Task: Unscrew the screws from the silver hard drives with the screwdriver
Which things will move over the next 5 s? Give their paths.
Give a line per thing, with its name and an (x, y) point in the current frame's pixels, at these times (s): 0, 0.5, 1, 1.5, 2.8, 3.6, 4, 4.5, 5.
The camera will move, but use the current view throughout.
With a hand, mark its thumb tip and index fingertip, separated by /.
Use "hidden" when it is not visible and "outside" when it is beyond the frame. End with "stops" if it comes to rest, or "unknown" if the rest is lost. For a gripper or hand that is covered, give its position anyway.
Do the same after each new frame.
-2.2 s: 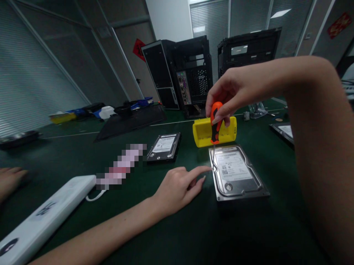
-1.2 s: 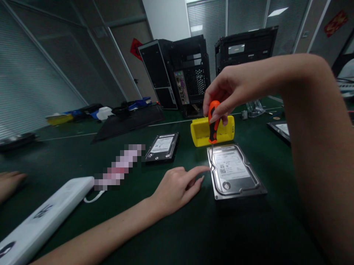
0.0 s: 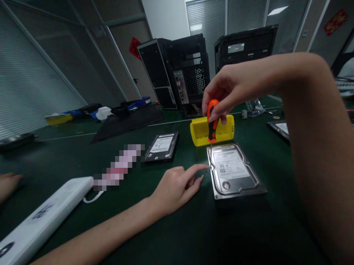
orange and black screwdriver: (212, 127) (212, 127) (212, 127) (213, 125) (207, 128) stops
right hand: (216, 121)/(206, 119) (216, 121)/(206, 120) (215, 122)/(204, 119) (216, 120)/(206, 118) (205, 121)/(200, 118) (203, 125)/(196, 121) (203, 124)/(196, 120) (203, 126)/(200, 120) (198, 128)/(204, 120)

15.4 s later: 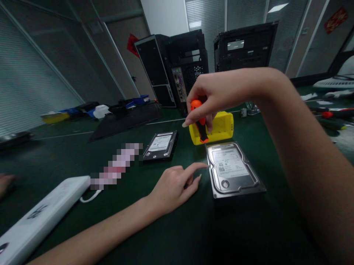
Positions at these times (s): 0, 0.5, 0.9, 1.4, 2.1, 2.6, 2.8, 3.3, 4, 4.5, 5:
right hand: (191, 130)/(195, 124) (191, 127)/(194, 121) (191, 129)/(195, 122) (191, 129)/(194, 123) (186, 125)/(198, 122) (183, 116)/(199, 120) (182, 110)/(194, 120) (181, 120)/(198, 122) (189, 121)/(195, 122) (186, 124)/(195, 124) (191, 124)/(191, 123)

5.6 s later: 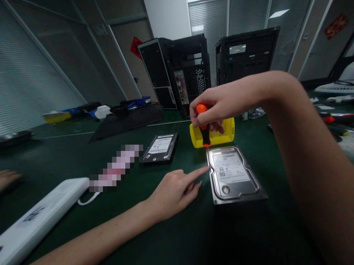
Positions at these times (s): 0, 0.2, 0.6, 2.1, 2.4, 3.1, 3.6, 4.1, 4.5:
left hand: (198, 185)/(210, 168) (198, 185)/(210, 168) (197, 182)/(207, 166) (214, 169)/(207, 178) (215, 169)/(208, 174) (210, 168)/(211, 169) (207, 165)/(212, 168) (202, 156)/(211, 169) (203, 157)/(212, 169)
right hand: (194, 125)/(195, 126) (194, 126)/(198, 126) (191, 130)/(195, 128) (182, 117)/(193, 127) (179, 123)/(193, 127) (187, 127)/(195, 130) (193, 122)/(194, 124) (191, 125)/(192, 124) (189, 125)/(190, 125)

